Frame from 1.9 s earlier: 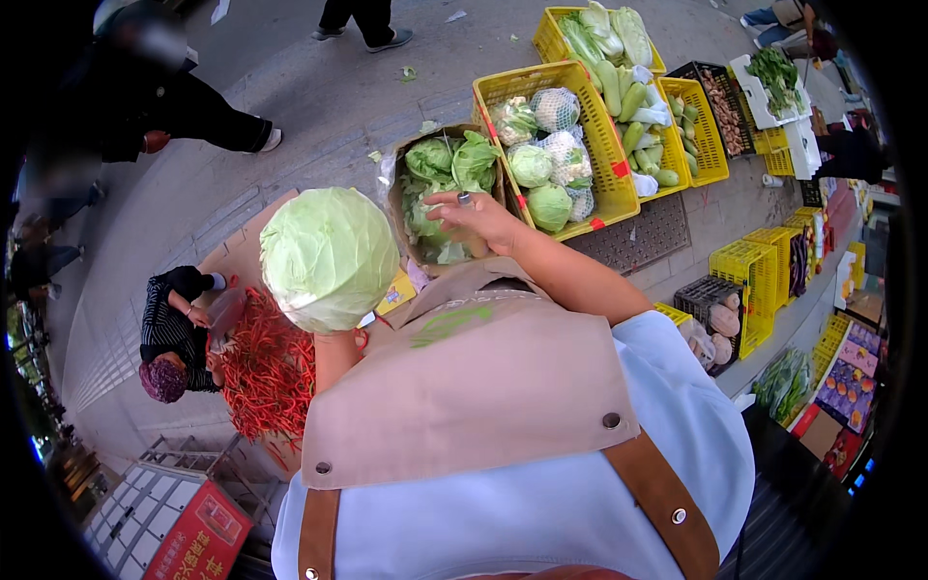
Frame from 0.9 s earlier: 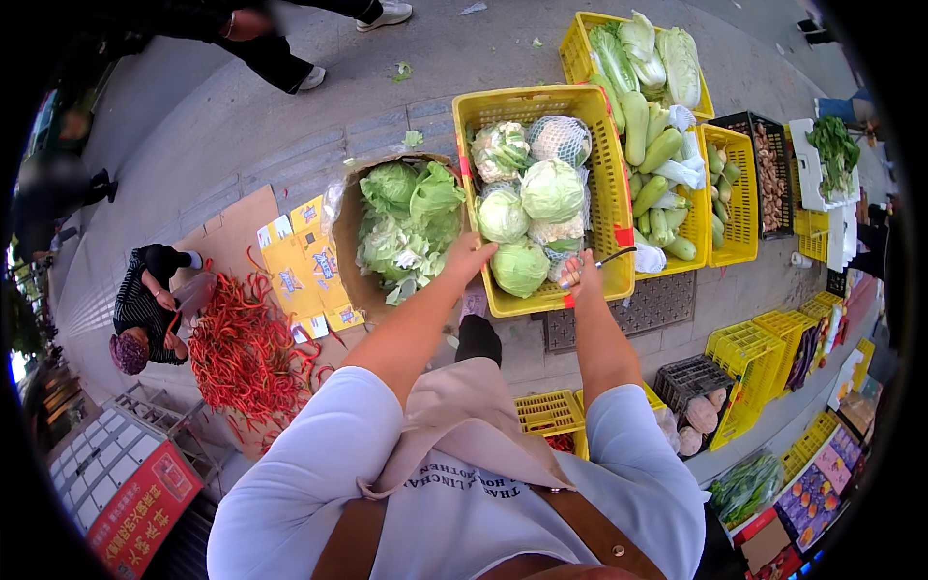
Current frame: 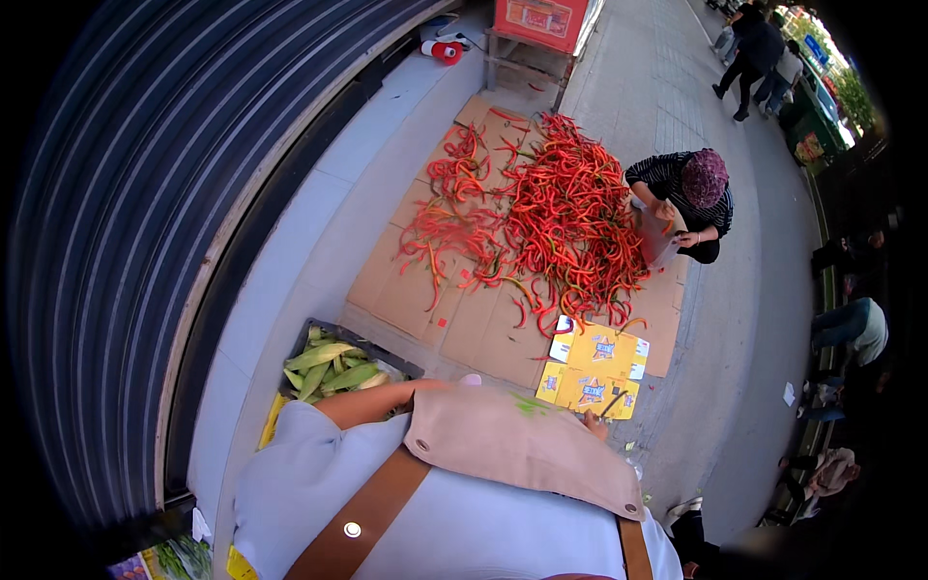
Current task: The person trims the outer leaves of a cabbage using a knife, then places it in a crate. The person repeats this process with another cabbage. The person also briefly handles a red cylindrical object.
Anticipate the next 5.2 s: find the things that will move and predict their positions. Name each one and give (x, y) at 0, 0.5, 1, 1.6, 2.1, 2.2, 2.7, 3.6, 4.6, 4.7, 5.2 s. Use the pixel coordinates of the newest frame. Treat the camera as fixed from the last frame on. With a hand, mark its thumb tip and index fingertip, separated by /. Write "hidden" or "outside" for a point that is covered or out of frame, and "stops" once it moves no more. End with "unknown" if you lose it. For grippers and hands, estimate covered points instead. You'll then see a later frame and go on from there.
curved knife: (609, 407) (591, 316) (563, 224) (507, 176) (460, 142) (466, 124) (492, 43) (504, 38) (499, 36) (500, 38) (512, 90)
red and white megaphone: (444, 52) (444, 52) (444, 52) (444, 52) (457, 45) (455, 39) (464, 21) (472, 2) outside outside (449, 13)
left hand: (461, 402)/(464, 401) (420, 338)/(423, 345) (377, 209)/(370, 214) (422, 65)/(426, 55) (454, 58)/(450, 47) (460, 45)/(455, 45) (463, 26)/(479, 39) (478, 23)/(498, 43) (472, 17)/(494, 38) (472, 17)/(494, 38) (457, 44)/(460, 64)
right hand: (584, 411)/(581, 416) (563, 328)/(569, 334) (553, 220)/(553, 228) (482, 228)/(478, 237) (460, 138)/(453, 145) (464, 121)/(459, 126) (476, 40)/(482, 43) (480, 38)/(496, 37) (478, 38)/(493, 33) (479, 42)/(494, 34) (490, 91)/(502, 98)

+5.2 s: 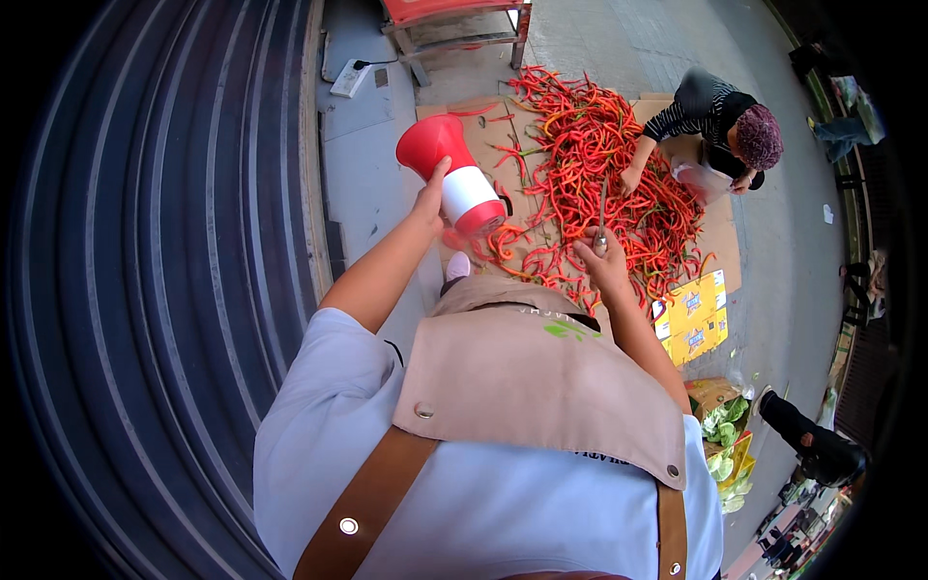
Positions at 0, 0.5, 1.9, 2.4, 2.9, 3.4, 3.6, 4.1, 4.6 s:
leafy green cabbage: hidden hidden (734, 413) (734, 413) (734, 413) (734, 413) (729, 408) (733, 427) (752, 461)
curved knife: (602, 225) (607, 435) (632, 471) (642, 502) (708, 478) (737, 426) (735, 417) (737, 461) (735, 481)
red and white megaphone: (454, 177) (383, 124) (645, 295) hidden hidden hidden hidden hidden hidden
left hand: (449, 156)/(466, 174) (382, 146)/(351, 136) (667, 364)/(662, 350) (708, 363)/(702, 358) (735, 439)/(734, 434) (726, 396)/(719, 393) (729, 390)/(721, 394) (741, 405)/(734, 414) (768, 448)/(756, 442)
right hand: (577, 248)/(587, 237) (585, 440)/(588, 448) (624, 470)/(619, 471) (639, 500)/(634, 502) (706, 477)/(704, 476) (733, 426)/(737, 425) (731, 418)/(734, 415) (739, 455)/(739, 450) (737, 473)/(737, 467)

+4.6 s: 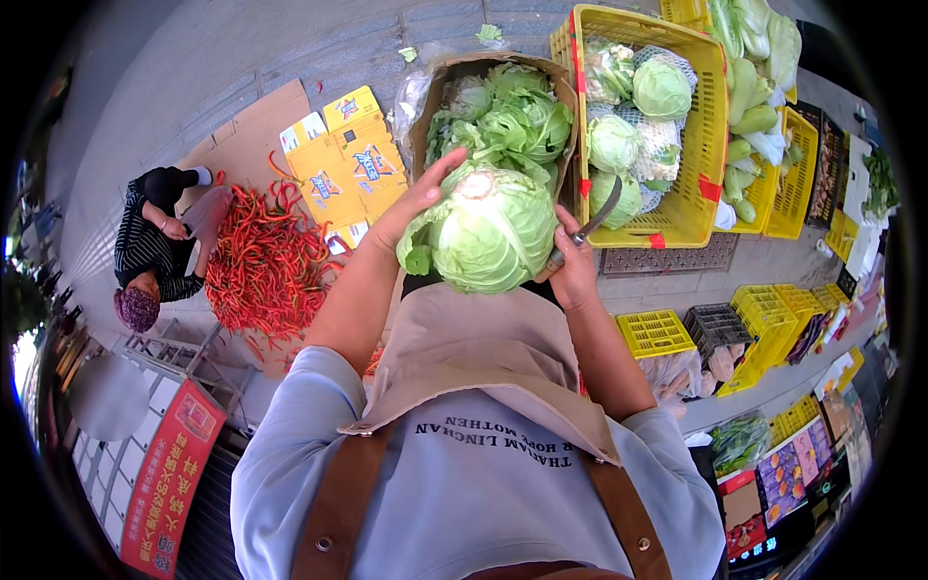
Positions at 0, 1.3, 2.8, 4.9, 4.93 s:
leafy green cabbage: (489, 228) (399, 413) (449, 413) (408, 418) (408, 418)
curved knife: (592, 222) (438, 403) (541, 333) (527, 388) (501, 371)
left hand: (431, 188)/(464, 156) (367, 380)/(411, 314) (407, 212)/(480, 220) (381, 349)/(399, 267) (384, 353)/(399, 262)
right hand: (555, 230)/(548, 207) (483, 433)/(508, 402) (536, 389)/(507, 338) (503, 448)/(553, 411) (487, 436)/(543, 398)

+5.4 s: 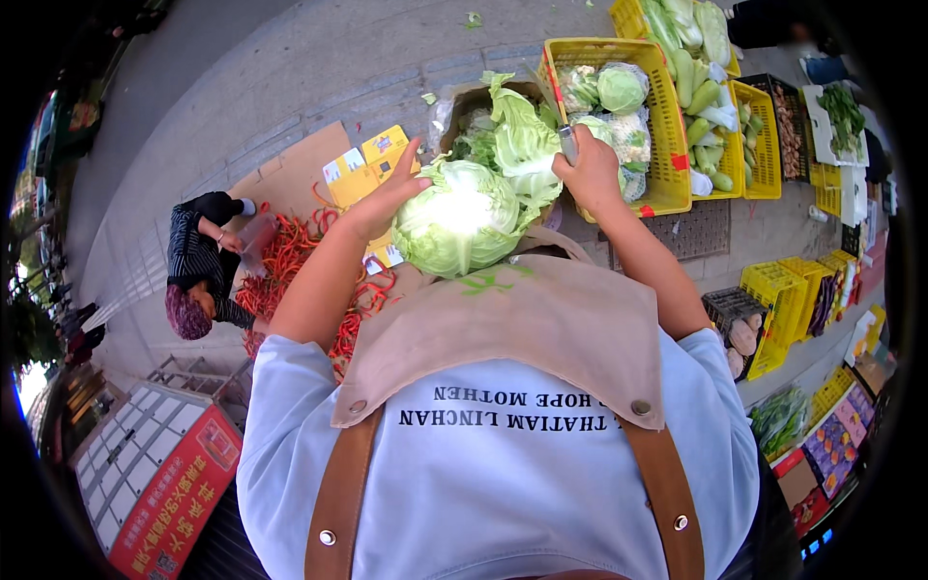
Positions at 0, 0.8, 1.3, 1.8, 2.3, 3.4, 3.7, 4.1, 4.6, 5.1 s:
leafy green cabbage: (457, 219) (438, 159) (468, 188) (470, 220) (465, 223) (472, 220) (449, 215) (422, 185) (397, 171) (415, 170)
curved knife: (563, 123) (527, 114) (530, 114) (529, 195) (509, 214) (466, 120) (544, 105) (606, 62) (578, 94) (477, 139)
large cabbage leaf: hidden hidden hidden hidden hidden (485, 163) (512, 148) (553, 108) (541, 123) hidden
left hand: (429, 178)/(422, 143) (380, 195)/(414, 160) (411, 233)/(409, 116) (437, 181)/(447, 177) (434, 169)/(450, 178) (435, 173)/(439, 163) (405, 187)/(437, 181) (391, 164)/(417, 143) (370, 153)/(395, 128) (395, 149)/(420, 124)
right hand: (558, 156)/(573, 141) (516, 152)/(505, 135) (527, 149)/(508, 143) (534, 227)/(553, 217) (522, 247)/(543, 235) (513, 154)/(517, 135) (550, 142)/(559, 121) (593, 107)/(609, 98) (569, 126)/(583, 116) (451, 180)/(472, 133)

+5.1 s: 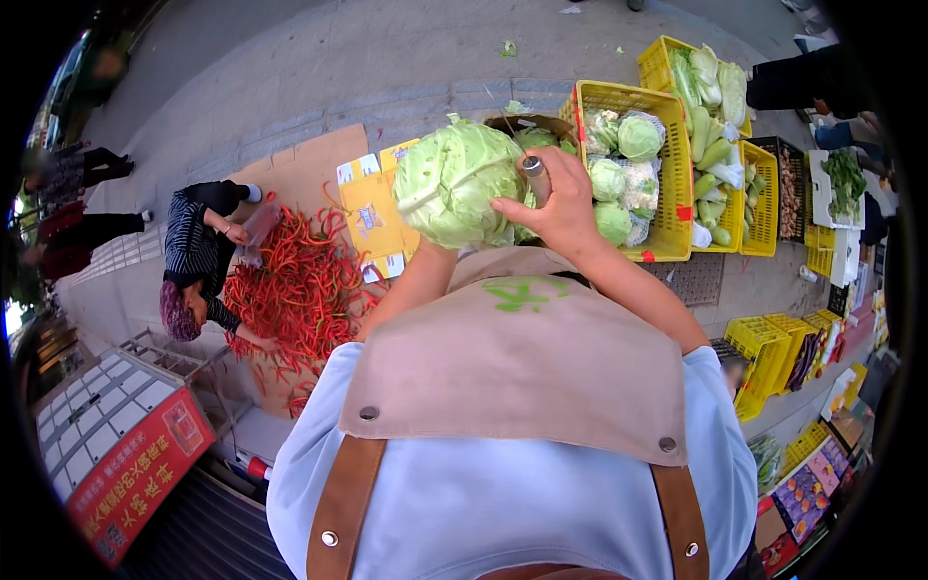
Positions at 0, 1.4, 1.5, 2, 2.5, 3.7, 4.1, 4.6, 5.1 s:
leafy green cabbage: (460, 184) (437, 222) (441, 222) (469, 216) (489, 210) (422, 168) (459, 172) (474, 249) (464, 245)
curved knife: (531, 165) (559, 155) (552, 161) (534, 121) (558, 139) (614, 157) (541, 115) (505, 173) (501, 281)
left hand: (438, 160)/(465, 141) (421, 191)/(454, 173) (423, 189)/(456, 171) (427, 183)/(464, 168) (413, 182)/(457, 177) (374, 182)/(409, 152) (369, 210)/(415, 166) (436, 186)/(479, 187) (420, 200)/(454, 206)
right hand: (500, 199)/(527, 159) (541, 183)/(552, 178) (541, 185)/(555, 178) (543, 156)/(517, 158) (540, 161)/(529, 166) (578, 213)/(581, 192) (541, 156)/(520, 135) (517, 195)/(508, 215) (532, 307)/(541, 280)

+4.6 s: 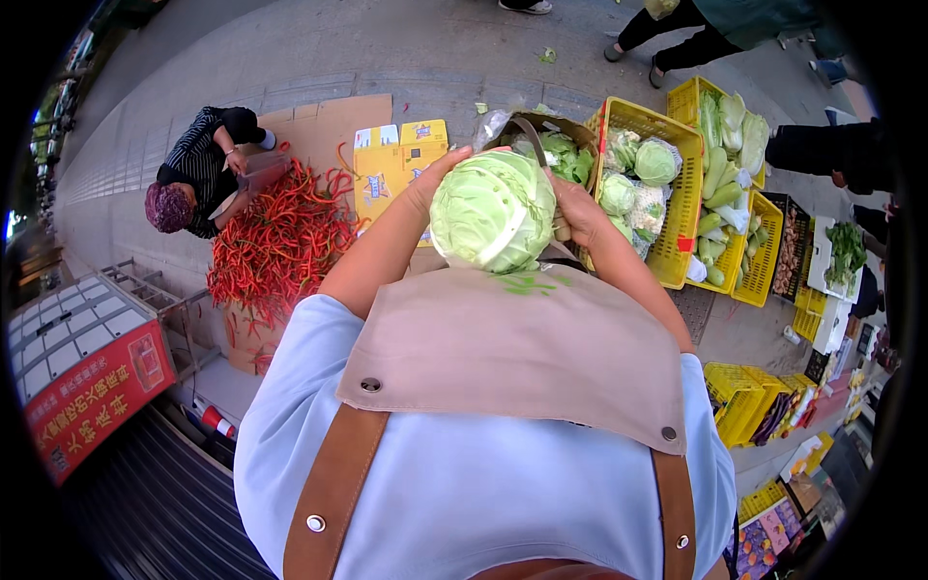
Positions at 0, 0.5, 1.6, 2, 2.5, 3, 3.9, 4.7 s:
leafy green cabbage: (492, 210) (480, 207) (471, 212) (472, 207) (486, 209) (488, 212) (482, 220) (488, 221)
curved knife: (535, 146) (515, 240) (474, 190) (447, 211) (538, 125) (626, 60) (510, 158) (483, 159)
left hand: (470, 139)/(509, 152) (447, 155)/(478, 168) (446, 155)/(472, 172) (449, 150)/(475, 165) (462, 131)/(492, 146) (476, 169)/(491, 150) (464, 191)/(481, 164) (484, 180)/(494, 165)
right hand: (543, 169)/(529, 187) (542, 270)/(553, 248) (510, 239)/(516, 191) (513, 222)/(509, 187) (563, 150)/(569, 135) (616, 83)/(628, 74) (544, 178)/(546, 152) (511, 202)/(508, 163)

